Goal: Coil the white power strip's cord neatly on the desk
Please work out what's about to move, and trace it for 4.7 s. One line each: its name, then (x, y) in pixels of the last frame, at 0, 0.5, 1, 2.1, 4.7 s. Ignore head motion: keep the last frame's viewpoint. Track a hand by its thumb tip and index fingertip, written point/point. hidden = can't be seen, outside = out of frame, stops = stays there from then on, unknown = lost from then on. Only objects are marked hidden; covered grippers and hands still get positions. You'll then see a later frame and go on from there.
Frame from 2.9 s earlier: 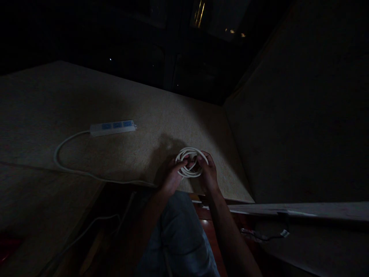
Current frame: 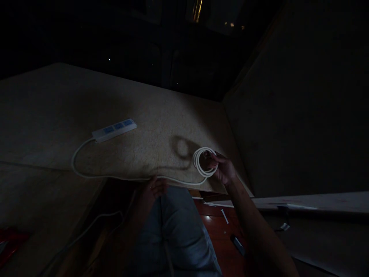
white power strip with cord: (114, 130) (120, 131) (121, 131) (120, 131) (125, 132)
left hand: (161, 178)/(162, 180) (183, 168)/(186, 167) (193, 165)/(193, 165) (181, 154)/(190, 162) (185, 164)/(188, 161)
right hand: (212, 156)/(210, 154) (202, 170)/(189, 164) (196, 174)/(184, 172) (205, 157)/(203, 158) (199, 157)/(199, 159)

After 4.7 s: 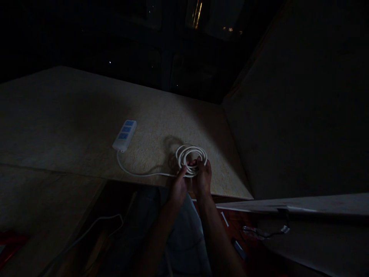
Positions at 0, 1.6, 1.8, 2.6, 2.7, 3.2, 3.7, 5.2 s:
white power strip with cord: (125, 135) (126, 135) (128, 135) (135, 134) (135, 133) (134, 134) (133, 133) (123, 139)
left hand: (185, 166)/(187, 163) (185, 171)/(188, 167) (172, 166)/(174, 163) (186, 169)/(188, 166) (187, 170)/(187, 166) (184, 170)/(184, 171) (177, 162)/(177, 163) (176, 166)/(178, 159)
right hand: (198, 159)/(199, 161) (201, 163)/(197, 162) (203, 163)/(201, 166) (184, 171)/(182, 171) (181, 172)/(180, 169) (193, 162)/(189, 156) (193, 172)/(190, 167) (191, 174)/(190, 165)

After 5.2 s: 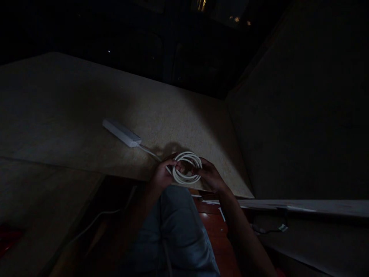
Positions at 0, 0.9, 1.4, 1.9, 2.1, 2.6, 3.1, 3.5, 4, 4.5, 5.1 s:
white power strip with cord: (122, 133) (124, 138) (127, 137) (127, 137) (128, 139) (126, 140) (117, 146) (113, 151) (113, 153) (123, 152) (122, 154)
left hand: (177, 163)/(180, 156) (175, 156)/(178, 168) (182, 157)/(180, 160) (178, 156)/(182, 157) (169, 152)/(179, 156) (159, 151)/(167, 153) (155, 152)/(164, 151) (167, 157)/(167, 152) (165, 151)/(165, 149) (169, 154)/(170, 149) (168, 156)/(166, 152)
right hand: (193, 171)/(192, 162) (191, 166)/(187, 164) (193, 165)/(193, 159) (197, 155)/(197, 156) (195, 155)/(193, 153) (178, 148)/(175, 148) (161, 149)/(161, 151) (155, 154)/(155, 152) (166, 155)/(167, 149) (181, 159)/(180, 151) (181, 160)/(181, 151)

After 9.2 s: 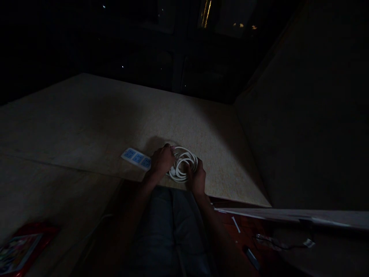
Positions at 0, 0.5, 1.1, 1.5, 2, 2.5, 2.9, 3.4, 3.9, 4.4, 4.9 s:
left hand: (173, 149)/(173, 153) (172, 147)/(174, 152) (170, 154)/(167, 149) (175, 150)/(176, 147) (179, 168)/(176, 165) unknown
right hand: (188, 164)/(191, 157) (187, 164)/(191, 157) (188, 161)/(191, 157) (189, 162)/(190, 156) (190, 161)/(190, 157) (190, 162)/(191, 157) (192, 161)/(189, 159) (195, 162)/(189, 160) (192, 162)/(189, 161) (196, 157)/(193, 156) (196, 156)/(195, 151)

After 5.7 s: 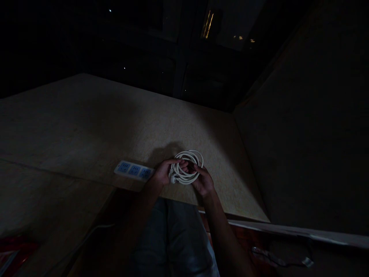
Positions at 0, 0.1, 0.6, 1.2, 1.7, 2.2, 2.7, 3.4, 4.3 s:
white power strip with cord: (136, 171) (136, 171) (136, 171) (137, 171) (137, 172) (137, 173) (140, 173) (201, 158) (222, 160)
left hand: (181, 160)/(184, 158) (180, 160)/(184, 157) (184, 164)/(189, 155) (184, 165)/(183, 169) (188, 162)/(183, 167) (183, 163)/(179, 158) (168, 178)/(157, 165) (218, 174)/(217, 163) (237, 175)/(237, 166)
right hand: (194, 166)/(191, 161) (193, 166)/(192, 160) (195, 161)/(192, 165) (197, 161)/(189, 171) (195, 164)/(192, 171) (197, 161)/(192, 169) (198, 164)/(193, 172) (244, 178)/(235, 184) (253, 193)/(252, 185)

